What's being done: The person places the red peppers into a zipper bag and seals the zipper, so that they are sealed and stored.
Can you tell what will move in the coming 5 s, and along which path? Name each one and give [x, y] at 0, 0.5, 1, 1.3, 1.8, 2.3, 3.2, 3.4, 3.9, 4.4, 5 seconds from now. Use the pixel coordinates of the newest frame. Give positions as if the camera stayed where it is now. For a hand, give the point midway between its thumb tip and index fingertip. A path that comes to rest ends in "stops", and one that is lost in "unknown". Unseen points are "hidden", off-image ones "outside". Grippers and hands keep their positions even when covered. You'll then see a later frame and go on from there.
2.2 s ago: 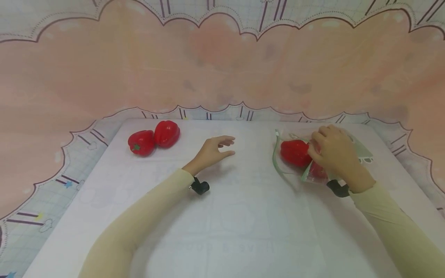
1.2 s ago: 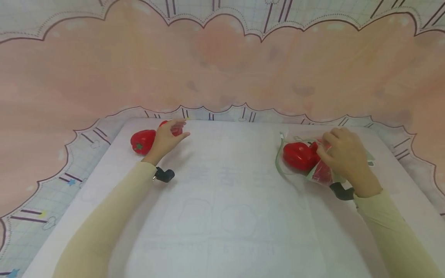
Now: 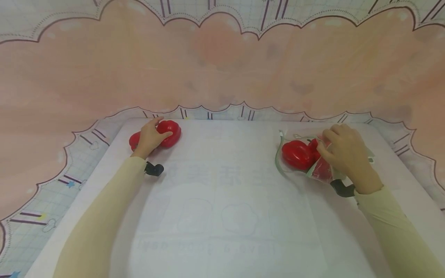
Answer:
red bell pepper: [169, 134] [173, 135] [173, 135] [176, 136] [178, 137] [182, 139] [186, 142] [190, 143] [195, 143] [200, 142] [202, 141]
left hand: [163, 125] [167, 127] [167, 127] [168, 128] [166, 130] [168, 132] [171, 139] [174, 140] [180, 140] [186, 140] [190, 140]

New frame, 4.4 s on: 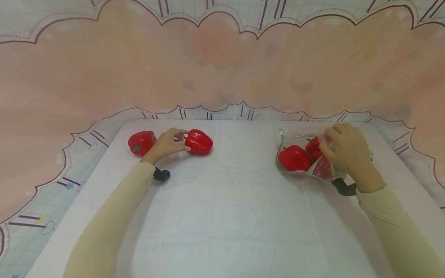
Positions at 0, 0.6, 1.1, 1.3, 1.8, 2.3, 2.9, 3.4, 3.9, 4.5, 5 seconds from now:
red bell pepper: [199, 142] [201, 142] [203, 142] [203, 142] [207, 140] [219, 140] [243, 146] [261, 153] [267, 161] [272, 158] [277, 156]
red bell pepper: [294, 158] [294, 158] [294, 158] [294, 158] [294, 158] [294, 158] [294, 158] [294, 158] [294, 158] [300, 158] [304, 156]
left hand: [185, 140] [189, 140] [190, 142] [191, 142] [195, 140] [207, 139] [230, 144] [249, 152] [256, 158] [261, 155] [266, 153]

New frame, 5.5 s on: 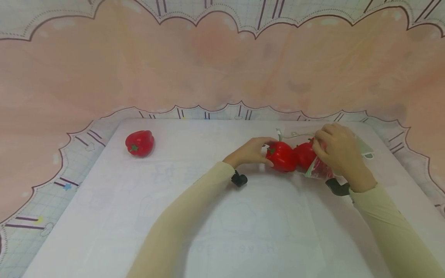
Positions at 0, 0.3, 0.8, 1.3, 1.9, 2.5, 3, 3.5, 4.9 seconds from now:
red bell pepper: [282, 156] [285, 155] [289, 152] [291, 153] [293, 155] [296, 154] [299, 153] stops
red bell pepper: [307, 155] [309, 154] [311, 151] [312, 151] [313, 151] [316, 150] hidden hidden hidden
left hand: [272, 153] [275, 151] [279, 150] [280, 150] [281, 151] [281, 150] [281, 148] [286, 154] [259, 147]

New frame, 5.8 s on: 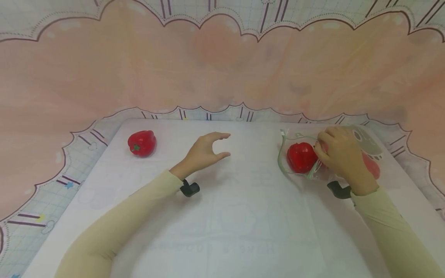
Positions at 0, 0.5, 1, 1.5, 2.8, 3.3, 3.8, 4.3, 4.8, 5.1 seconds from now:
left hand: [225, 145] [198, 136] [169, 134] [153, 138] [128, 144] [124, 142] stops

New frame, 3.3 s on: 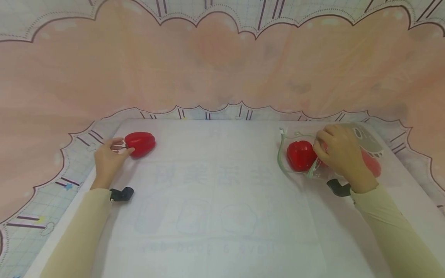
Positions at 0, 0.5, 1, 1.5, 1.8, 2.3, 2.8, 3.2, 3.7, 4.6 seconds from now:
red bell pepper: [140, 144] [140, 145] [140, 144] [139, 144] [139, 144] [145, 139] [165, 132] [184, 130] [211, 133] [261, 145]

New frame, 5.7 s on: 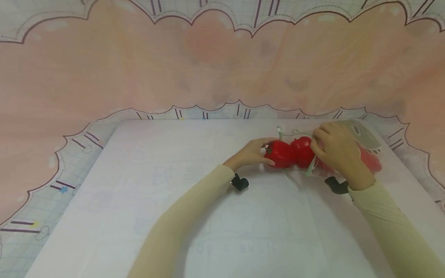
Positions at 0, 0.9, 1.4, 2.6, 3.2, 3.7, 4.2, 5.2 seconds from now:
red bell pepper: [303, 151] [304, 148] [307, 147] [312, 142] stops
red bell pepper: [281, 154] [286, 154] [291, 155] [299, 154] stops
left hand: [272, 152] [277, 150] [280, 151] [284, 148] [282, 148] [273, 139] [271, 127] [266, 134]
right hand: [309, 138] [308, 138] [308, 138] [309, 137] [309, 138] [309, 139] [301, 144] [285, 163]

